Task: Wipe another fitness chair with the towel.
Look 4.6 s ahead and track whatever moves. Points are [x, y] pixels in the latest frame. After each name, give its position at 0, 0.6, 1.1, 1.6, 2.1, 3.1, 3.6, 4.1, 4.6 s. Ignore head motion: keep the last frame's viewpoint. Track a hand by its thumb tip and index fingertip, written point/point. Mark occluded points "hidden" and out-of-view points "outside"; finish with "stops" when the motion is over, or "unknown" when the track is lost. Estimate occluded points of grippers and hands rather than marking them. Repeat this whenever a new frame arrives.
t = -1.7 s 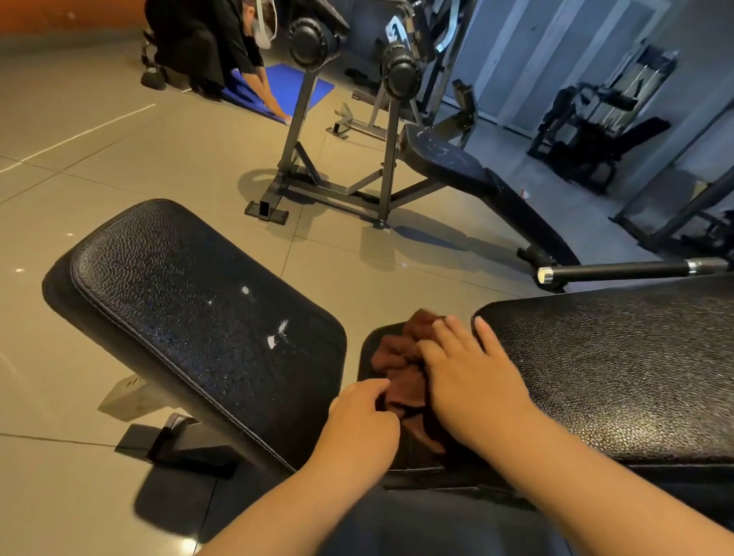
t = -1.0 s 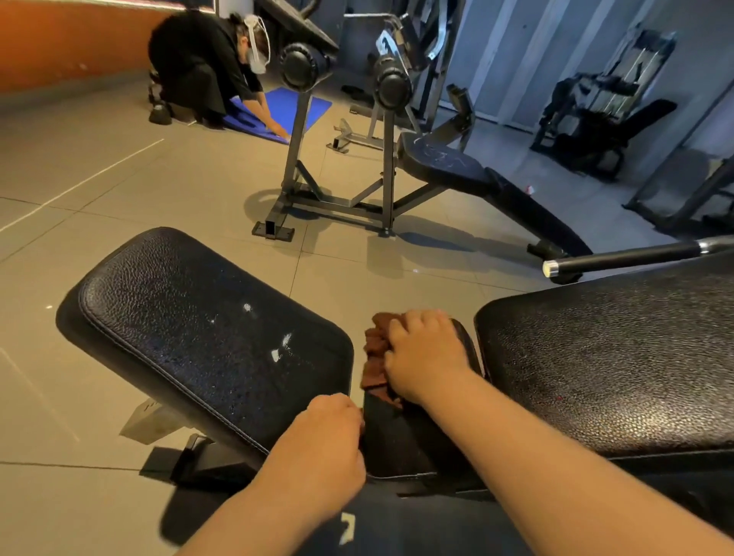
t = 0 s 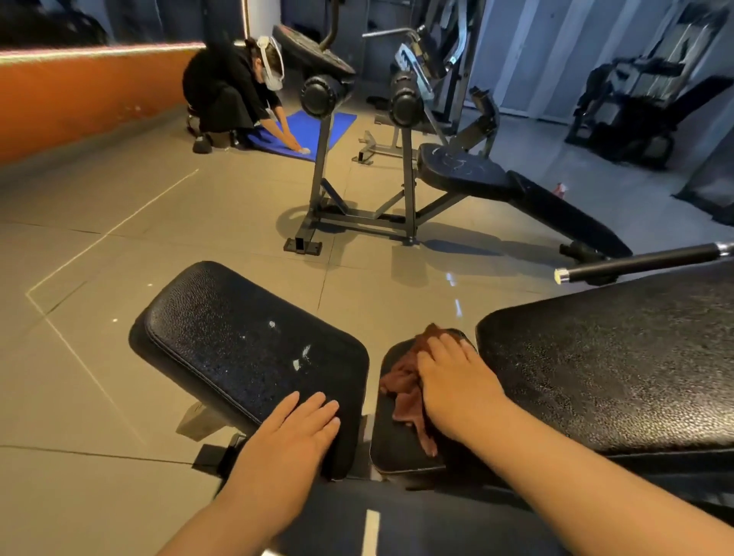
brown towel: [411, 381] [404, 387] [385, 426] [364, 429] [341, 363] [344, 337] [328, 342] [305, 344] [290, 353]
left hand: [310, 450]/[355, 410] [309, 440]/[344, 399] [293, 425]/[325, 391] [274, 447]/[307, 420] [283, 433]/[300, 408] [268, 419]/[295, 403] [266, 409]/[280, 392] [262, 412]/[270, 350] [263, 410]/[256, 351]
right hand: [425, 370]/[421, 340] [416, 376]/[414, 359] [398, 412]/[392, 394] [355, 423]/[360, 432] [337, 373]/[349, 345] [340, 346]/[336, 327] [319, 346]/[332, 327] [291, 355]/[300, 327] [278, 374]/[295, 330]

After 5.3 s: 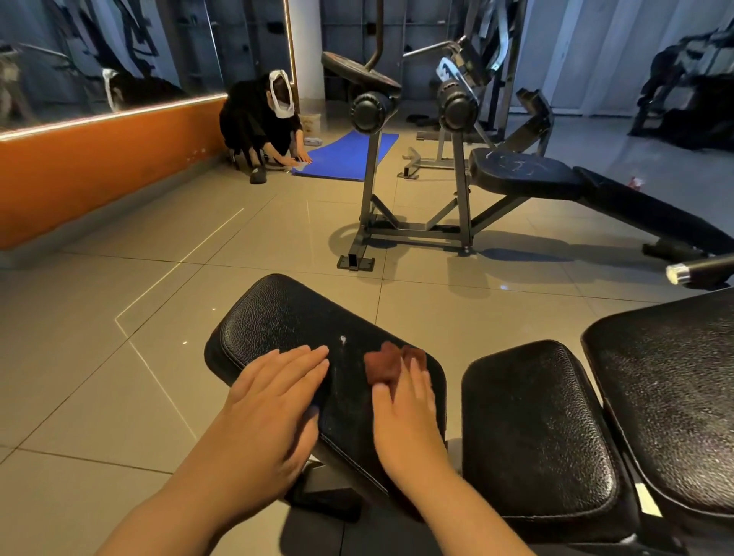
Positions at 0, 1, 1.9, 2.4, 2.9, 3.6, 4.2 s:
brown towel: [390, 363] [360, 335] [351, 339] [354, 344] [309, 303] [232, 314] [230, 326]
left hand: [317, 415]/[330, 367] [292, 397]/[305, 353] [275, 379]/[289, 335] [263, 365]/[275, 316] [246, 365]/[255, 300] [191, 333]/[210, 300] [198, 330]/[220, 313]
right hand: [382, 378]/[403, 343] [350, 343]/[365, 310] [346, 353]/[359, 320] [345, 361]/[351, 329] [303, 315]/[311, 288] [229, 346]/[231, 294] [240, 363]/[232, 302]

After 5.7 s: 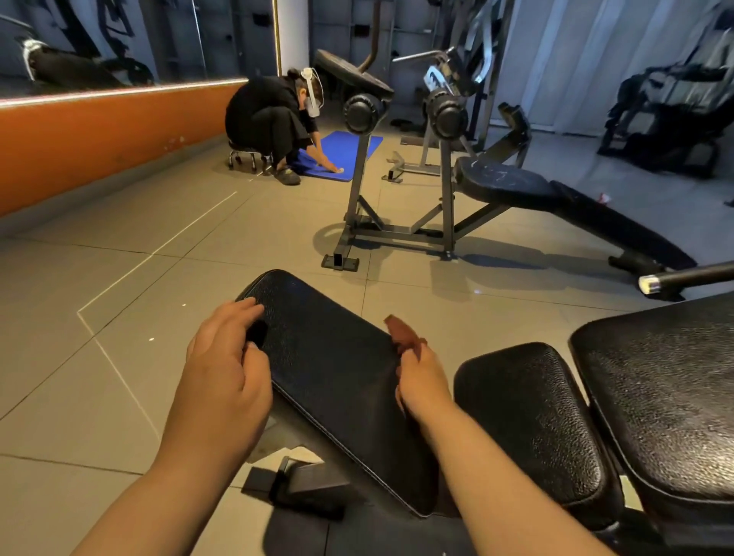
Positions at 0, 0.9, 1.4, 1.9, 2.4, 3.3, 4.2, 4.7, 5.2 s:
brown towel: [403, 338] [313, 374] [275, 333] [265, 349] [257, 362] [336, 321] [421, 364] [407, 349] [322, 354]
left hand: [248, 344]/[265, 302] [250, 350]/[264, 298] [296, 321]/[279, 280] [327, 406]/[322, 388] [371, 340]/[346, 316] [337, 301]/[326, 271] [443, 426]/[450, 385] [440, 403]/[436, 362] [325, 349]/[314, 332]
right hand: [411, 348]/[402, 343] [321, 409]/[326, 353] [298, 375]/[291, 322] [369, 387]/[364, 351] [370, 391]/[368, 355] [394, 398]/[390, 359] [462, 395]/[459, 370] [467, 403]/[460, 376] [379, 420]/[377, 367]

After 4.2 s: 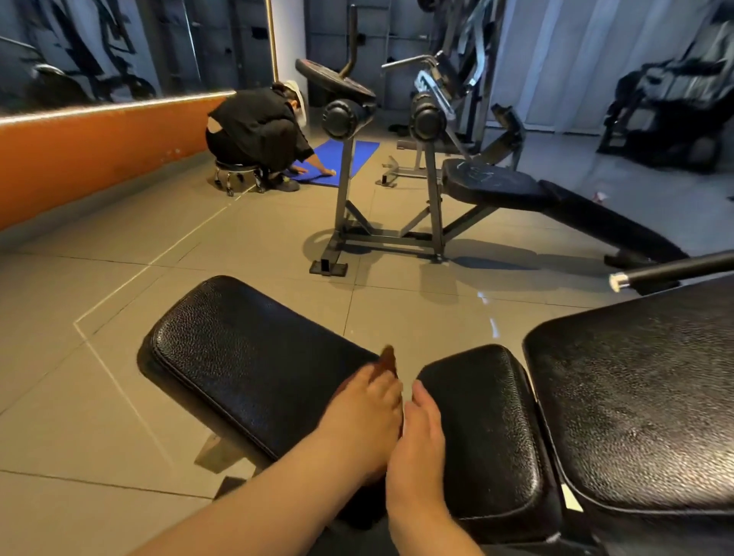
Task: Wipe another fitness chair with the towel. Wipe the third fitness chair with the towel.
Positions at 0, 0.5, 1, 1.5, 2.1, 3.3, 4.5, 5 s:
brown towel: [376, 369] [365, 354] [262, 361] [312, 362] [250, 359] outside outside outside
left hand: [396, 433]/[407, 390] [396, 408]/[396, 366] [259, 356]/[258, 339] [255, 367]/[282, 315] [163, 319]/[194, 304] outside outside outside
right hand: [409, 401]/[411, 374] [414, 408]/[411, 381] [314, 428]/[315, 373] [285, 343]/[301, 306] [197, 438]/[193, 368] outside outside outside

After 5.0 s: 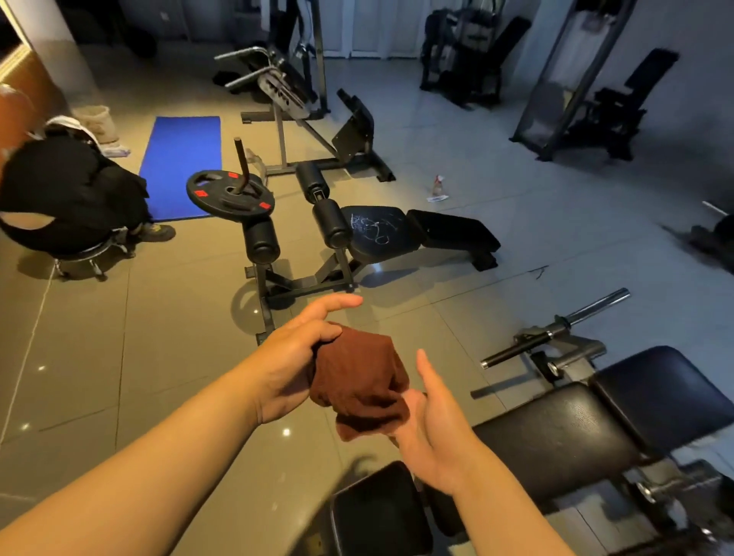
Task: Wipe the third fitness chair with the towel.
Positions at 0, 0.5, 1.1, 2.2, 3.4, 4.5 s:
brown towel: [359, 381] [267, 308] [269, 243] [410, 152] [402, 174] [393, 223]
left hand: [341, 331]/[366, 303] [256, 258]/[282, 237] [253, 227]/[293, 203] [396, 154]/[412, 153] [398, 165]/[398, 170] [393, 228]/[388, 222]
right hand: [419, 357]/[363, 376] [299, 281]/[314, 281] [280, 238]/[298, 221] [408, 140]/[408, 144] [408, 167]/[403, 163] [395, 223]/[390, 220]

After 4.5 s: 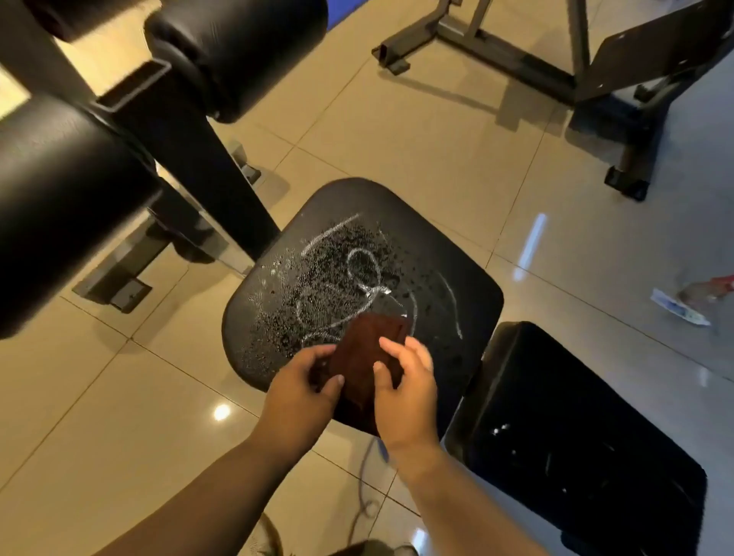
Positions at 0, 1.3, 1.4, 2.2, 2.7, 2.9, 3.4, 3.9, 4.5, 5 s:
brown towel: [367, 361] [371, 325] [355, 332] [325, 349] [297, 367] [304, 329] [294, 318] [289, 314] [319, 340] [322, 287]
left hand: [339, 378]/[343, 349] [290, 349]/[286, 324] [290, 349]/[285, 322] [288, 340]/[288, 318] [275, 344]/[276, 318] [275, 344]/[282, 315] [263, 330]/[270, 309] [272, 330]/[280, 307] [331, 362]/[323, 320] [338, 295]/[309, 261]
right hand: [380, 363]/[375, 340] [367, 340]/[391, 311] [351, 351]/[367, 321] [325, 353]/[335, 313] [298, 373]/[302, 326] [305, 328]/[315, 288] [295, 333]/[301, 293] [290, 336]/[293, 297] [333, 377]/[330, 331] [359, 359]/[369, 321]

